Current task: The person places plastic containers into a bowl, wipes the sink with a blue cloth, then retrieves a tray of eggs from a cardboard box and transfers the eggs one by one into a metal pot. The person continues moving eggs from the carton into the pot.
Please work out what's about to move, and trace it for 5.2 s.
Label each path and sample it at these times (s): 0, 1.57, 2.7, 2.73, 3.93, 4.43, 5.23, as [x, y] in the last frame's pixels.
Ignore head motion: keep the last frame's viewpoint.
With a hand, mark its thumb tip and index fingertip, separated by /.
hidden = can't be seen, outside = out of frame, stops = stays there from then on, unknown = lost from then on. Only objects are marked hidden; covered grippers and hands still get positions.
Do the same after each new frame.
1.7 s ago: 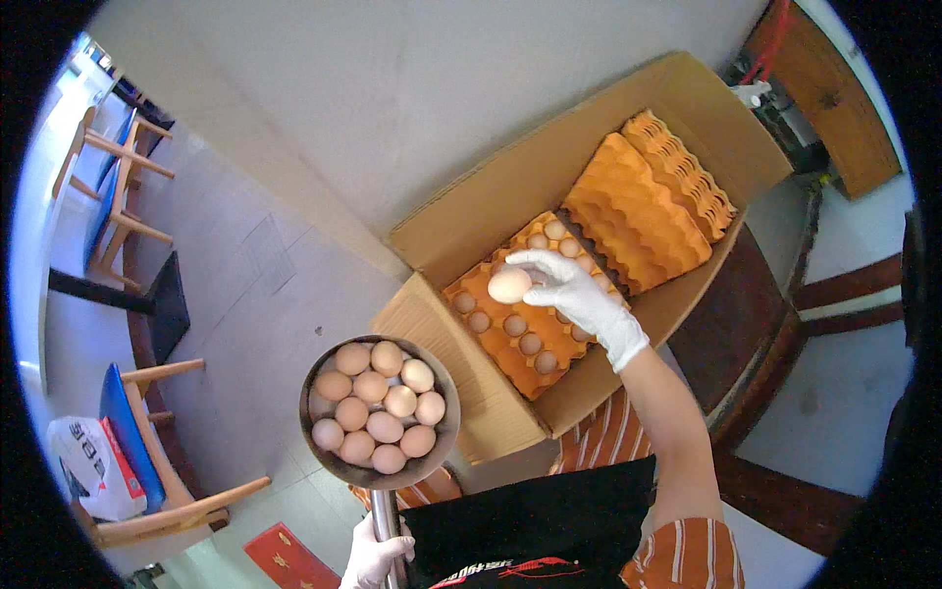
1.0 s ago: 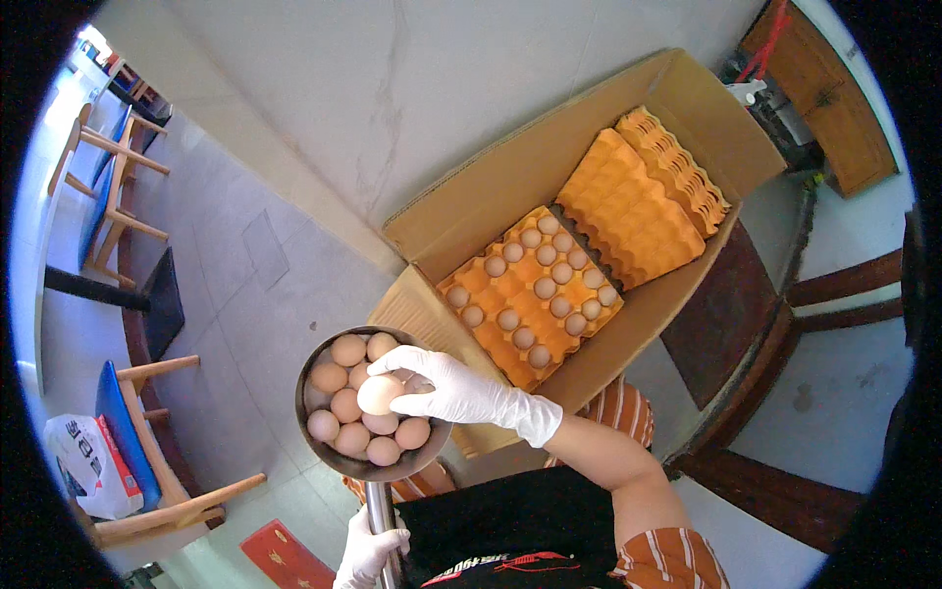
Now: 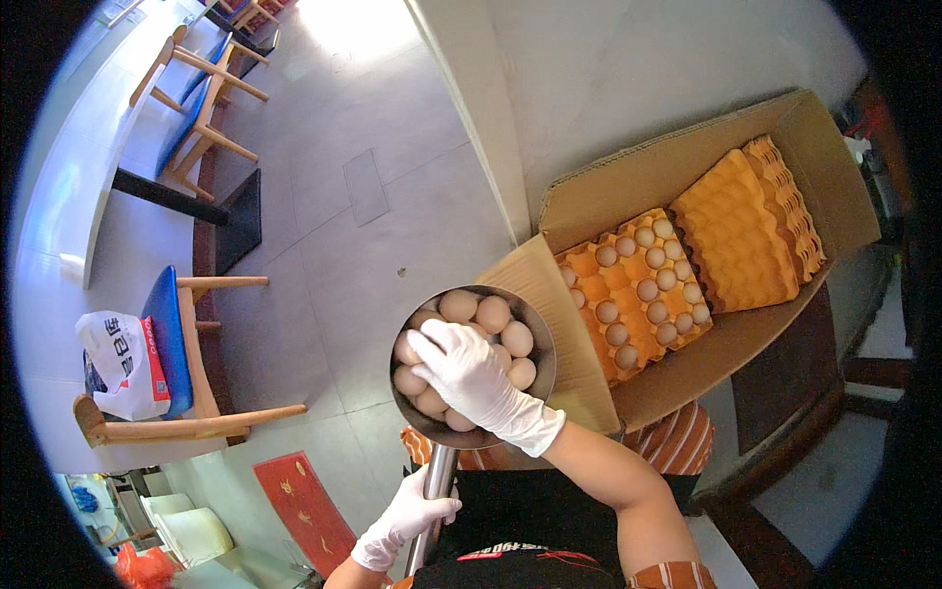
brown egg: [412, 346] [419, 325] [427, 326] [427, 326] [432, 333] [436, 334] [443, 333]
pale brown egg: [665, 278] [669, 251] [690, 242] [689, 244] hidden [679, 287] [679, 287]
light brown egg: [645, 236] [645, 236] [645, 236] [645, 236] [643, 243] [669, 229] [671, 246]
left hand: [460, 503]/[452, 482] [454, 503]/[451, 488] [460, 502]/[459, 487] [460, 502]/[458, 486] [472, 507]/[465, 490] stops
right hand: [421, 366]/[417, 343] [671, 257]/[669, 242] [695, 255]/[689, 230] [692, 257]/[688, 234] [641, 247]/[650, 241] [675, 240]/[673, 224] [681, 267]/[674, 232]

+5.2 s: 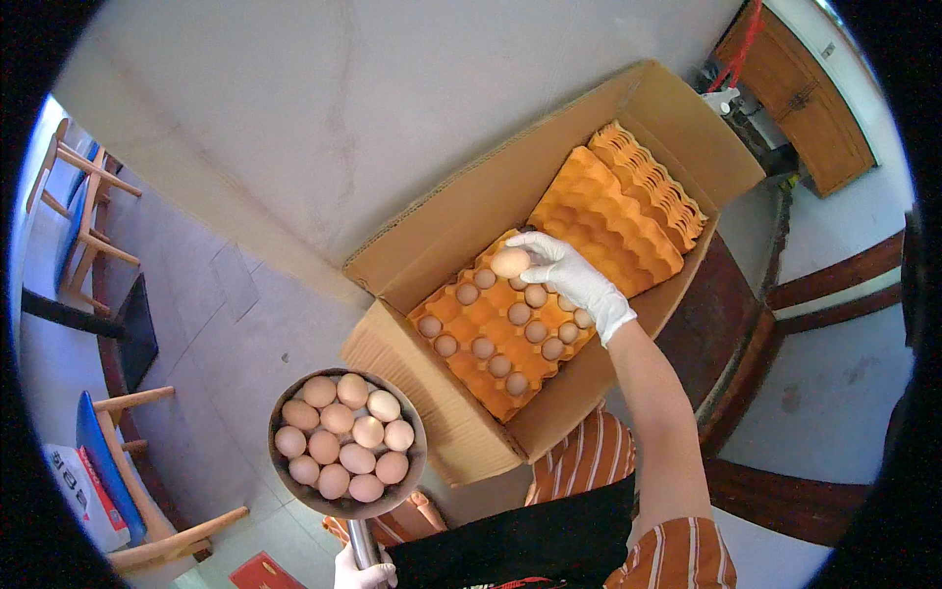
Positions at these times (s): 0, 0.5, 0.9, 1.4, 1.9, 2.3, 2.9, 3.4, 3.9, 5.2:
metal pot with long handle: [347, 443] [362, 440] [361, 438] [357, 464] [254, 550] hidden hidden hidden hidden hidden
brown egg: [300, 414] [313, 411] [312, 411] [307, 446] [192, 517] hidden hidden hidden hidden hidden
light brown egg: [509, 262] [403, 448] [391, 453] [402, 470] [306, 567] hidden hidden hidden hidden hidden
left hand: [391, 567]/[383, 555] [407, 569]/[394, 551] [409, 566]/[397, 548] outside/[415, 574] outside unknown
right hand: [524, 281]/[507, 248] [419, 459]/[394, 425] [407, 462]/[387, 444] [519, 431]/[510, 423] [434, 544]/[430, 503] unknown

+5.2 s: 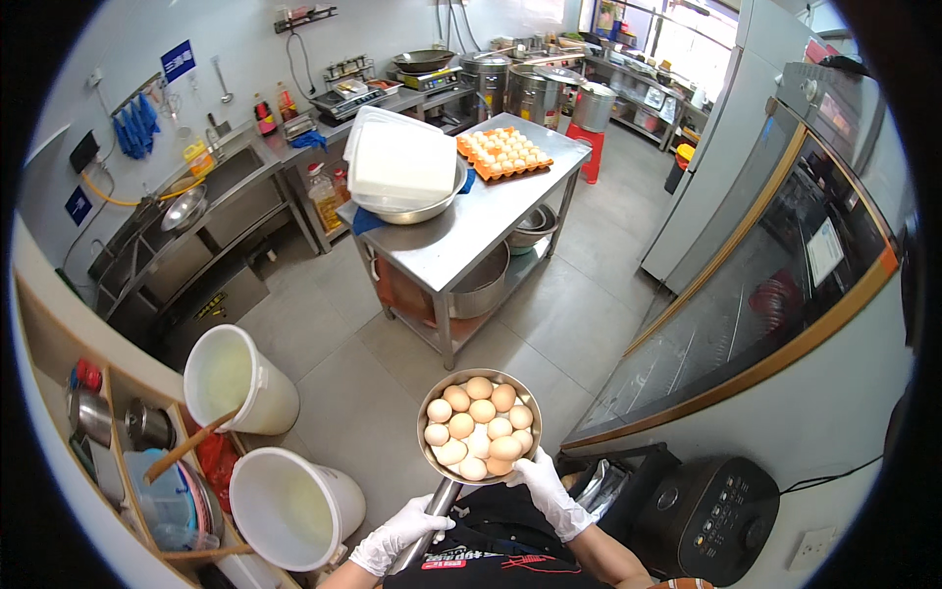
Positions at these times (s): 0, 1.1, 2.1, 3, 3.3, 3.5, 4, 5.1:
metal pot with long handle: [478, 427] [493, 248] [490, 248] [492, 243] [494, 239] stops
brown egg: [456, 398] [475, 232] [467, 235] [469, 232] stops
light brown egg: [505, 448] [511, 259] [512, 251] [513, 248] [516, 243] [516, 240] hidden [520, 238]
tan egg: hidden [529, 177] [529, 183] [534, 168] [532, 172] [526, 178] [502, 213] [493, 236]
left hand: [455, 524]/[458, 507] [485, 299]/[479, 299] [517, 281]/[509, 284] [517, 281]/[511, 283] [519, 276]/[513, 279] stops
right hand: [512, 464]/[513, 444] [517, 265]/[516, 266] [531, 198]/[528, 184] [543, 177]/[527, 176] [540, 179]/[526, 183] [533, 188]/[521, 189] [506, 232]/[499, 220] [502, 214]/[497, 208]

